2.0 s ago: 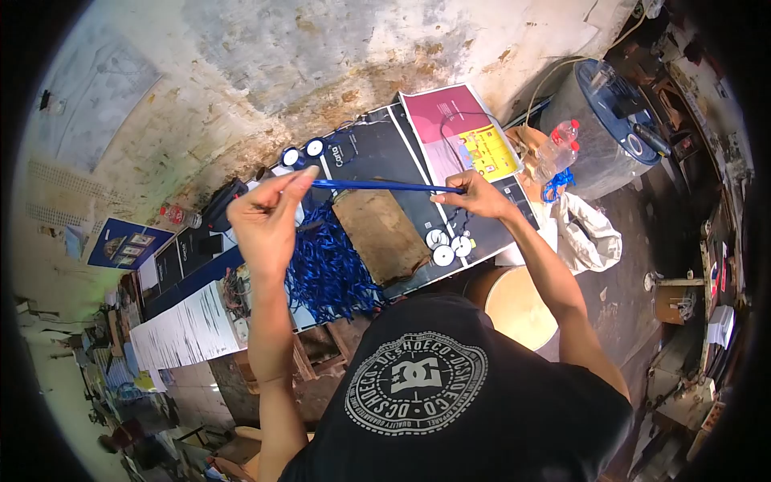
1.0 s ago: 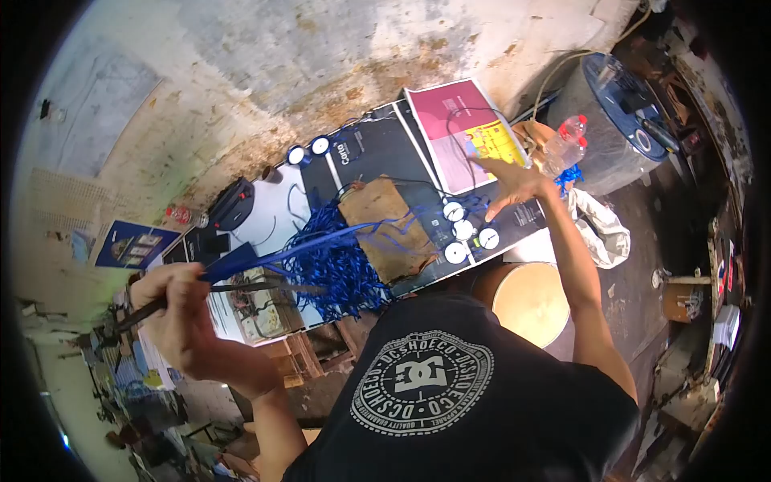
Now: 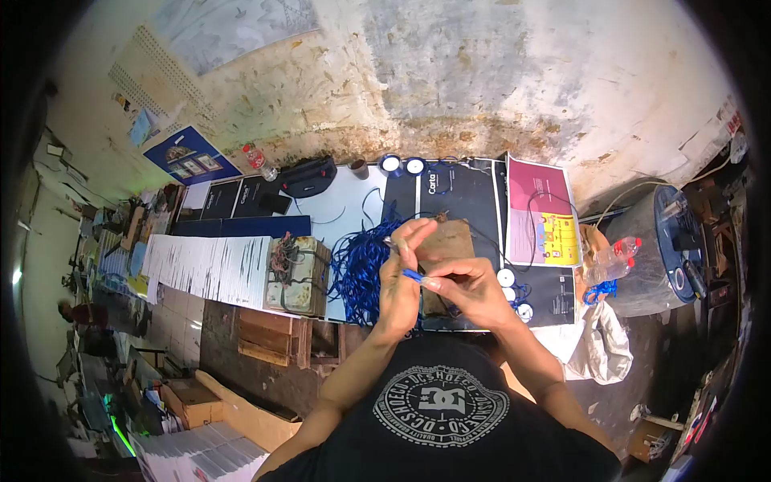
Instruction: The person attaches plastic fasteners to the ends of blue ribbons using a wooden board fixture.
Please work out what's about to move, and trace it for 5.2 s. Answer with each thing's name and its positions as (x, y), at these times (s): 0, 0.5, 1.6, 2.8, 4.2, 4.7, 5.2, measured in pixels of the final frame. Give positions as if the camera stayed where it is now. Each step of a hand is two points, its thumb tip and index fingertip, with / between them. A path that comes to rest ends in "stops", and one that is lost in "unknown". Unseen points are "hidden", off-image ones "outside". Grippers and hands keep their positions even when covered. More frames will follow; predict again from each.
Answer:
bunch of blue ribbon strands: (413, 276) (422, 252) (427, 254) (396, 248) (442, 275) (442, 246) (440, 228)
left hand: (404, 246)/(430, 226) (405, 250)/(426, 240) (419, 254)/(427, 238) (349, 227)/(363, 224) (443, 279)/(445, 273) (433, 245)/(429, 255) (432, 226)/(429, 236)
right hand: (432, 283)/(424, 279) (435, 264)/(427, 264) (434, 263)/(431, 264) (440, 276)/(439, 282) (448, 278)/(443, 276) (451, 247)/(451, 250) (450, 225)/(451, 229)

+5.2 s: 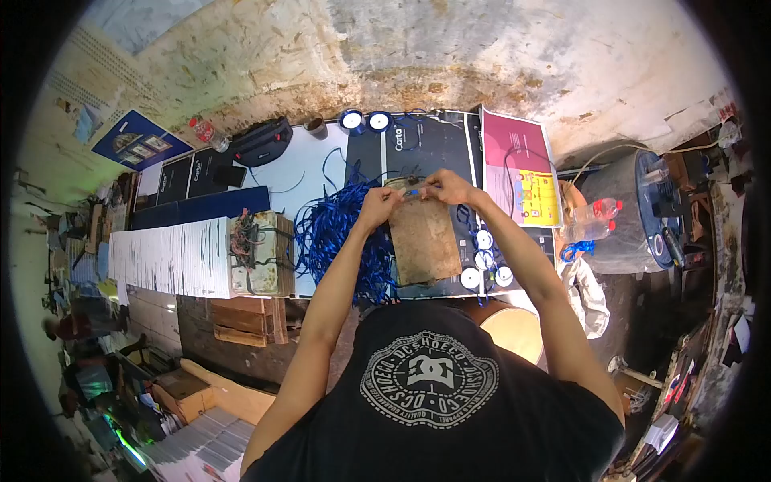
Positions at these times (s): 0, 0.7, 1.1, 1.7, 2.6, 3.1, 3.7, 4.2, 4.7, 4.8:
bunch of blue ribbon strands: (412, 193) (415, 189) (415, 192) (421, 227) (415, 191) (420, 232) (447, 204) (543, 279) (550, 287) (554, 287)
left hand: (403, 192)/(400, 202) (404, 187)/(400, 198) (406, 190)/(403, 199) (412, 228)/(407, 233) (406, 190)/(401, 192) (411, 229)/(406, 233) (377, 200)/(377, 208) (305, 245)/(321, 252) (279, 173)/(281, 180) (250, 165)/(256, 165)
right hand: (424, 190)/(425, 194) (425, 186)/(427, 190) (423, 187)/(428, 193) (431, 224)/(431, 224) (424, 186)/(424, 185) (431, 229)/(431, 229) (446, 204)/(448, 207) (554, 250)/(546, 259) (566, 263)/(557, 270) (571, 265)/(561, 272)

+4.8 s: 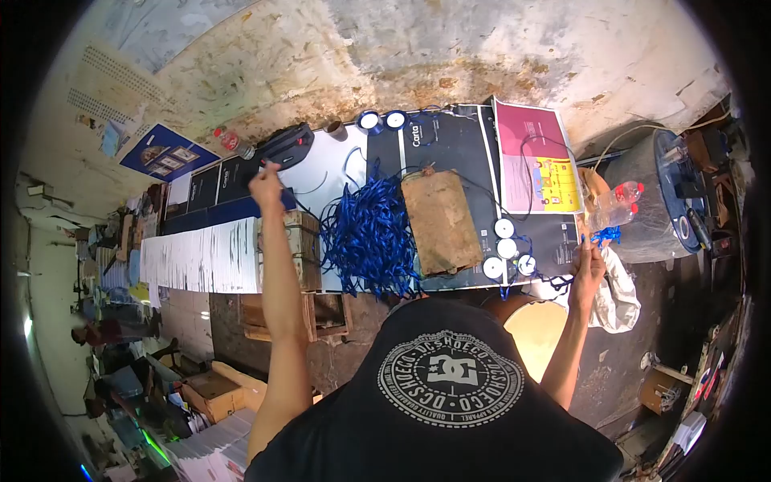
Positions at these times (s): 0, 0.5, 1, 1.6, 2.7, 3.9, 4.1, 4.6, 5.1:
bunch of blue ribbon strands: (572, 268) (534, 214) (452, 233) (454, 226) (431, 222) (412, 226) (388, 259) (431, 272) (431, 226)
thin dark measuring strip: hidden hidden (442, 230) (429, 227) hidden (402, 229) (383, 265) hidden hidden
left hand: (272, 165)/(278, 165) (295, 200)/(303, 203) (455, 241)/(456, 220) (414, 211)/(435, 213) (437, 218)/(460, 220) (318, 197)/(335, 187) (312, 240)/(320, 236) (441, 280)/(440, 257) (428, 227)/(420, 243)
right hand: (588, 243)/(578, 251) (539, 210)/(529, 220) (463, 238)/(457, 248) (465, 237)/(460, 238) (448, 233)/(444, 231) (482, 253)/(495, 266) (445, 274)/(460, 283) (444, 272)/(451, 281) (440, 224)/(445, 234)

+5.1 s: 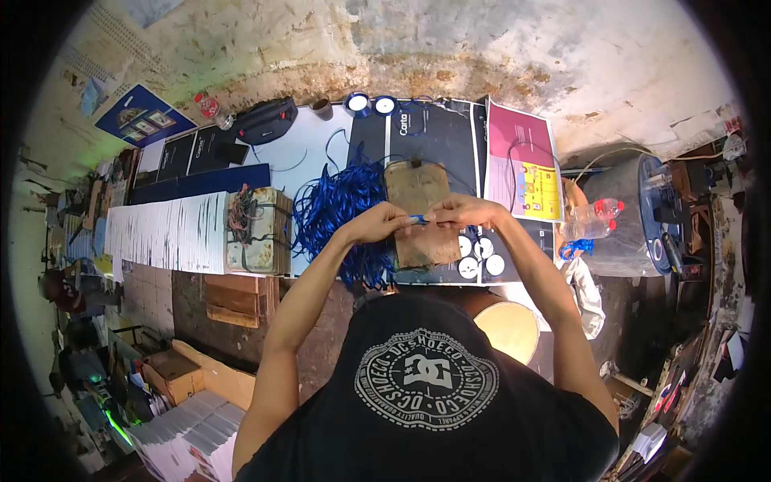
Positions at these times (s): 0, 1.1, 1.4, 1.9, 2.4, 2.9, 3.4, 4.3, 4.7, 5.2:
bunch of blue ribbon strands: (418, 219) (415, 170) (414, 174) (419, 207) (421, 222) (415, 179) (421, 226) (416, 189) (414, 176) (419, 212)
left hand: (416, 221)/(405, 236) (407, 172)/(400, 186) (409, 174)/(400, 187) (415, 209)/(405, 220) (415, 224)/(407, 233) (410, 180)/(401, 186) (417, 230)/(407, 238) (406, 184)/(403, 193) (407, 172)/(403, 177) (411, 212)/(406, 218)
right hand: (429, 218)/(431, 229) (425, 166)/(427, 173) (424, 171)/(426, 178) (428, 203)/(432, 210) (430, 216)/(433, 221) (424, 173)/(425, 174) (430, 221)/(431, 222) (425, 184)/(428, 185) (423, 171)/(423, 170) (428, 208)/(428, 210)

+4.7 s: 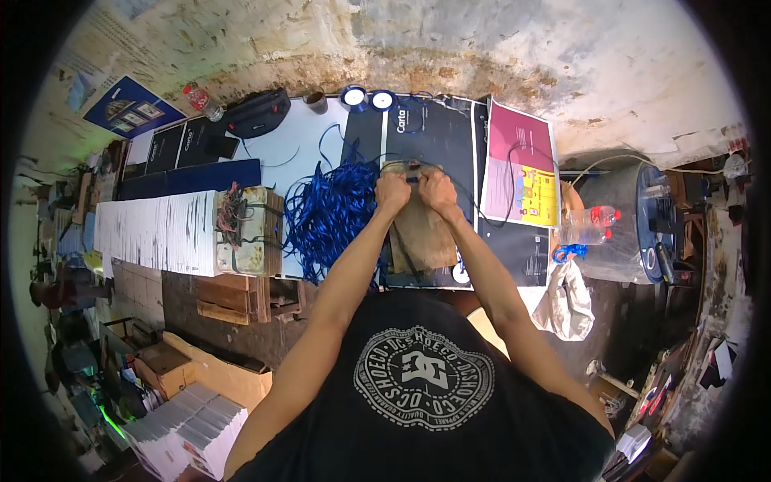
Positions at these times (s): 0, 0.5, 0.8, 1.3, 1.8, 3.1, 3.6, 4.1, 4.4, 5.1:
bunch of blue ribbon strands: (412, 180) (415, 217) (414, 197) (413, 187) (416, 222) (414, 177) (415, 204) (417, 188) (414, 176) (459, 202)
left hand: (404, 175)/(400, 180) (407, 216)/(401, 222) (405, 196)/(401, 201) (404, 190)/(400, 190) (408, 221)/(403, 225) (404, 172)/(398, 179) (409, 200)/(402, 205) (409, 186)/(402, 193) (405, 174)/(400, 178) (364, 212)/(367, 231)
right hand: (421, 174)/(421, 173) (425, 214)/(425, 214) (423, 194)/(426, 196) (421, 184)/(422, 180) (426, 219)/(427, 218) (421, 172)/(422, 172) (425, 199)/(425, 196) (425, 187)/(427, 187) (422, 173)/(422, 171) (462, 202)/(461, 210)

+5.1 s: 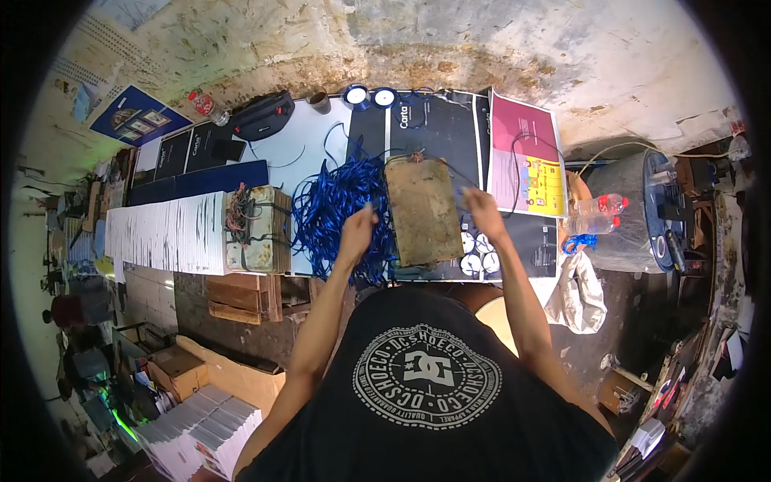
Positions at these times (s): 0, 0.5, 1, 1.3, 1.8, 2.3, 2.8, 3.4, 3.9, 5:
bunch of blue ribbon strands: (463, 193) (543, 242) (545, 258) (541, 252) (548, 247) (486, 252) (552, 254) (562, 257) (497, 279) (375, 360)
thin dark measuring strip: hidden (320, 174) (304, 167) (287, 173) (230, 231) (447, 261) (526, 276) (423, 269) (287, 324) hidden
left hand: (369, 206)/(373, 225) (325, 175)/(327, 186) (310, 169)/(295, 159) (294, 165)/(285, 167) (189, 159)/(190, 173) (494, 265)/(491, 240) (545, 248)/(543, 240) (408, 190)/(415, 163) (179, 300)/(191, 261) (156, 403)/(147, 378)
right hand: (465, 192)/(465, 201) (545, 241)/(538, 253) (548, 257)/(539, 268) (545, 251)/(535, 262) (549, 246)/(539, 254) (497, 259)/(486, 270) (558, 267)/(543, 270) (593, 274)/(587, 284) (594, 269)/(599, 274) (535, 312)/(533, 300)

